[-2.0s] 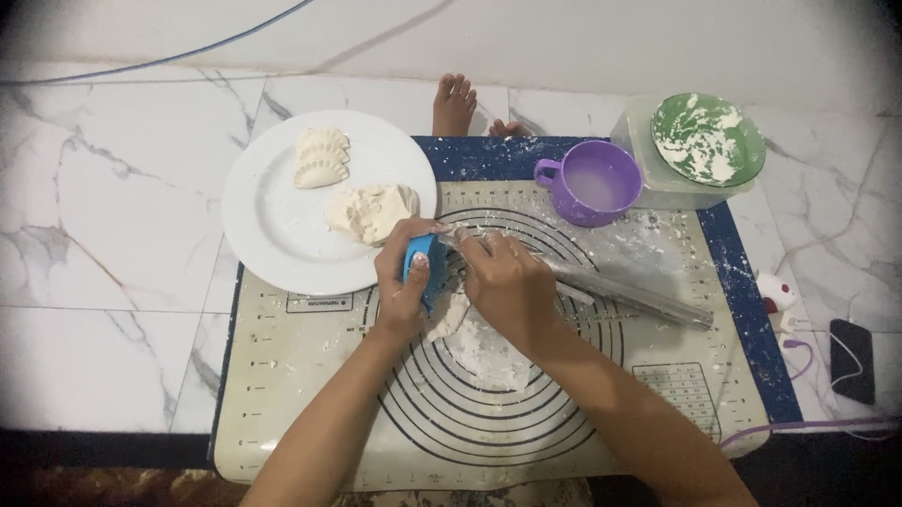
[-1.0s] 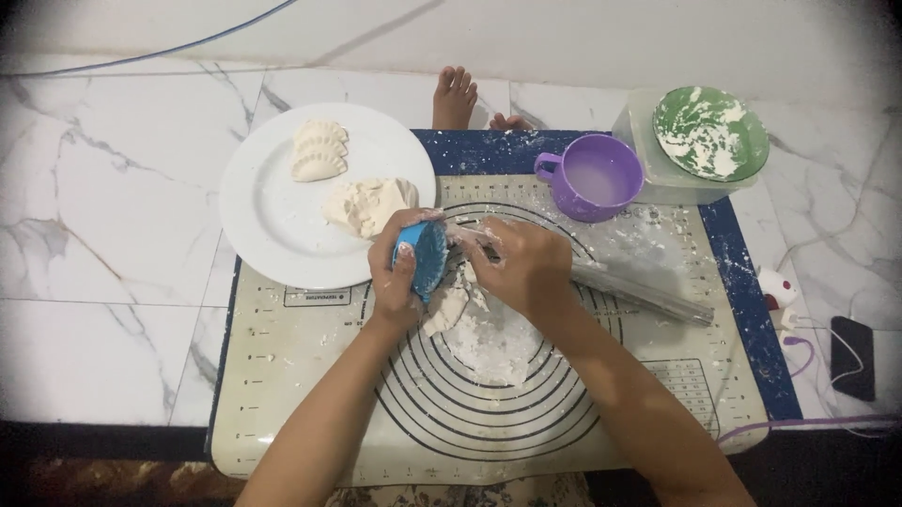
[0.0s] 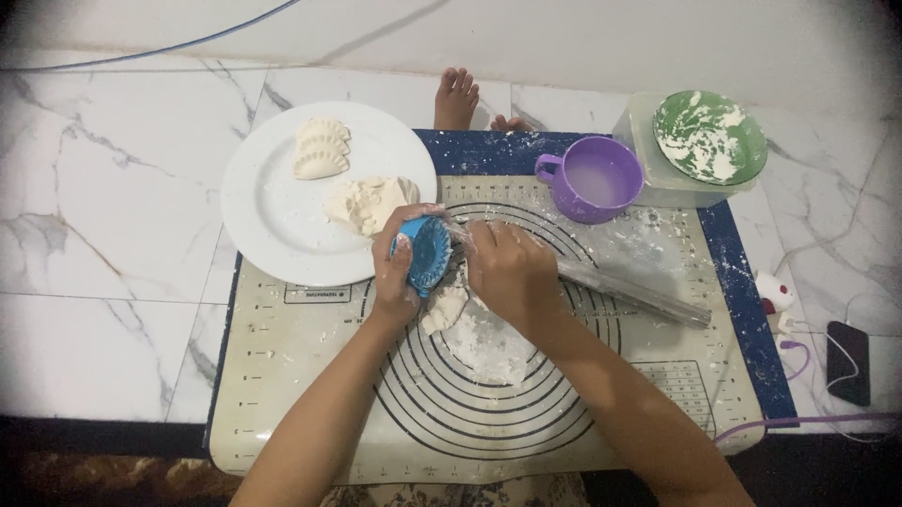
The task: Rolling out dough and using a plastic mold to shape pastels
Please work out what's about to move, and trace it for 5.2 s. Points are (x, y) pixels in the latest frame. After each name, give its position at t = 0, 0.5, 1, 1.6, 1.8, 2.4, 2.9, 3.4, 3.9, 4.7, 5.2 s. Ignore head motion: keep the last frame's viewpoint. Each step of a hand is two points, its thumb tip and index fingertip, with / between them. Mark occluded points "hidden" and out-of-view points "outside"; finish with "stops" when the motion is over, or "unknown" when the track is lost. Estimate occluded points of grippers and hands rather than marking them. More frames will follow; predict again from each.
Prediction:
small white-handled knife: hidden hidden (458, 239) (583, 261) hidden hidden hidden hidden (569, 286) (590, 268) (496, 247)
left hand: (395, 234)/(432, 214) (408, 233)/(438, 214) (414, 242)/(448, 222) (388, 235)/(429, 212) (388, 234)/(430, 211) (397, 237)/(433, 216) (399, 236)/(435, 215) (399, 238)/(436, 215) (416, 240)/(451, 209) (414, 244)/(447, 211) (408, 240)/(441, 208)
right hand: (472, 237)/(480, 240) (473, 239)/(476, 251) (466, 247)/(474, 255) (468, 247)/(495, 249) (473, 239)/(494, 242) (469, 236)/(487, 232) (473, 235)/(492, 238) (471, 237)/(486, 235) (469, 246)/(480, 252) (480, 244)/(504, 246) (478, 245)/(491, 254)

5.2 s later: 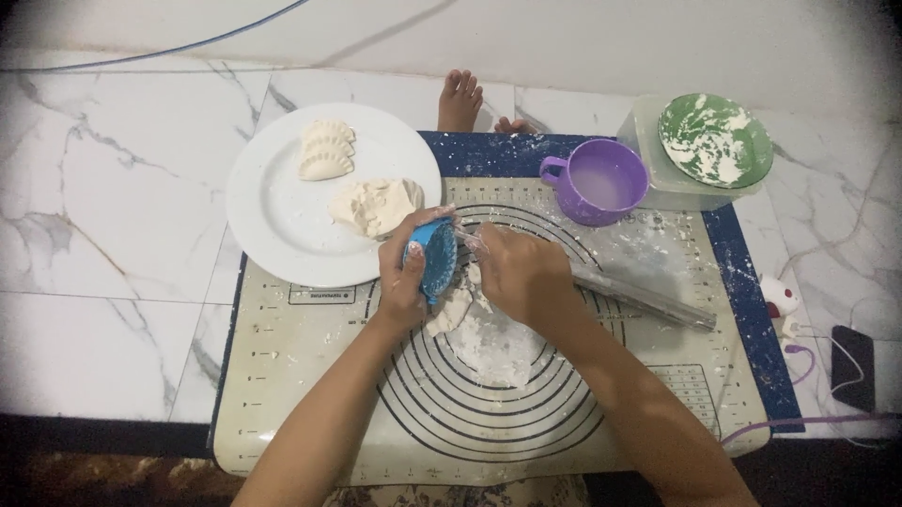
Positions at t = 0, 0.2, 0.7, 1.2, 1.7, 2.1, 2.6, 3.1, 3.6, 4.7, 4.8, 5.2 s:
small white-handled knife: (498, 248) (462, 240) (568, 288) (597, 260) (582, 276) (570, 288) (570, 286) hidden hidden (575, 288) stops
left hand: (410, 241)/(444, 209) (413, 244)/(446, 215) (403, 244)/(449, 200) (413, 243)/(445, 212) (421, 247)/(447, 218) (417, 249)/(446, 220) (429, 259)/(456, 225) (395, 239)/(431, 204) (412, 245)/(443, 217) (410, 243)/(444, 213) (405, 241)/(442, 212) (421, 250)/(445, 221)
right hand: (479, 246)/(492, 255) (477, 246)/(489, 255) (467, 263)/(476, 264) (476, 258)/(507, 257) (473, 242)/(485, 240) (478, 244)/(486, 254) (463, 252)/(478, 263) (481, 236)/(496, 229) (471, 246)/(479, 240) (469, 254)/(483, 259) (472, 254)/(482, 261) (471, 266)/(477, 270)

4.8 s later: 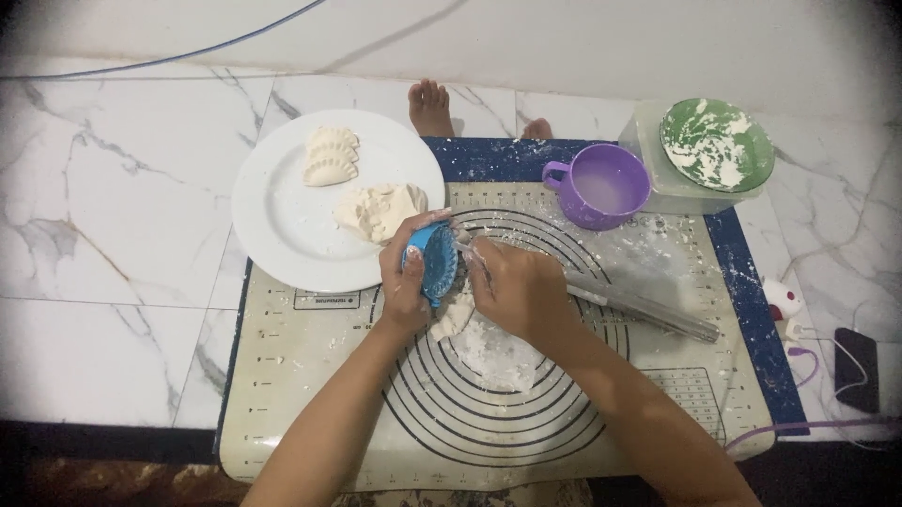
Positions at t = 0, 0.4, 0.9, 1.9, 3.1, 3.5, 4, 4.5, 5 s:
blue plastic pastel mold: (435, 261) (435, 270) (435, 261) (434, 258) (432, 255) (434, 257) (443, 266) (437, 260) (421, 246)
small white-handled knife: (578, 292) (573, 294) (572, 299) (462, 249) (580, 287) (585, 280) (585, 280) (592, 267) (599, 254)
left hand: (409, 245)/(445, 217) (425, 254)/(448, 225) (416, 242)/(450, 219) (413, 246)/(444, 223) (411, 221)/(453, 211) (412, 225)/(451, 214) (448, 247)/(464, 227) (424, 242)/(456, 218) (386, 226)/(426, 200)
right hand: (475, 258)/(484, 265) (474, 270)/(480, 273) (478, 256)/(483, 259) (476, 265)/(486, 274) (478, 267)/(488, 278) (479, 251)/(486, 258) (491, 251)/(483, 253) (502, 233)/(503, 233) (514, 230)/(519, 232)

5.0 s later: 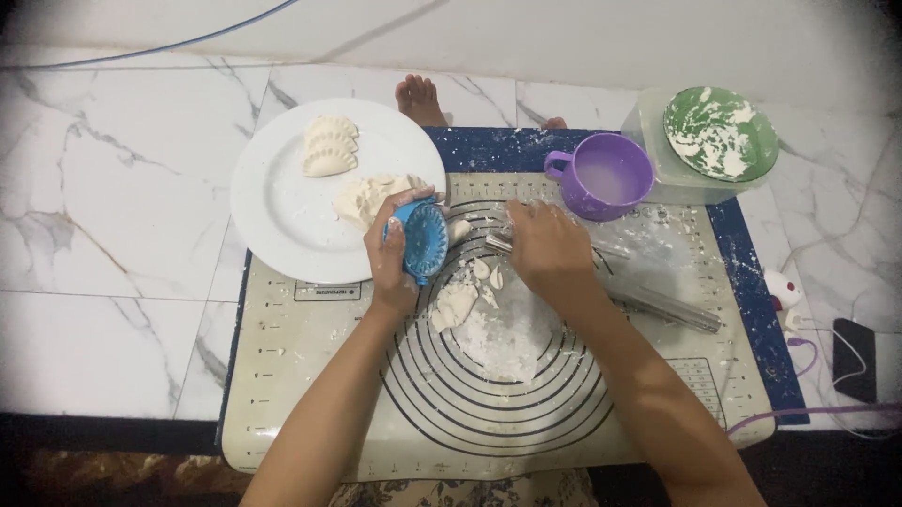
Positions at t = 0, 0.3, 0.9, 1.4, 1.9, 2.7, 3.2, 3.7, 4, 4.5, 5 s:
blue plastic pastel mold: (421, 238) (424, 239) (434, 245) (500, 191) stops
small piece of dough: (458, 231) (458, 231) (458, 231) (458, 231) (458, 230) (446, 213) (454, 229) (466, 228) stops
left hand: (386, 218)/(426, 191) (393, 217)/(434, 194) (391, 228)/(441, 202) (473, 242)/(452, 213) (443, 243)/(442, 231) (446, 220)/(438, 209) (467, 233)/(456, 225) (471, 235)/(461, 204) (469, 239)/(458, 215) (464, 239)/(454, 229) (466, 238)/(460, 231)
right hand: (514, 222)/(520, 224) (518, 227)/(521, 212) (464, 255)/(461, 240) (532, 198)/(545, 192) (532, 201)/(543, 194) (477, 241)/(479, 203) (469, 248)/(462, 221) (474, 239)/(480, 213) (477, 240)/(484, 211) (478, 246)/(483, 220) (485, 245)/(485, 227)

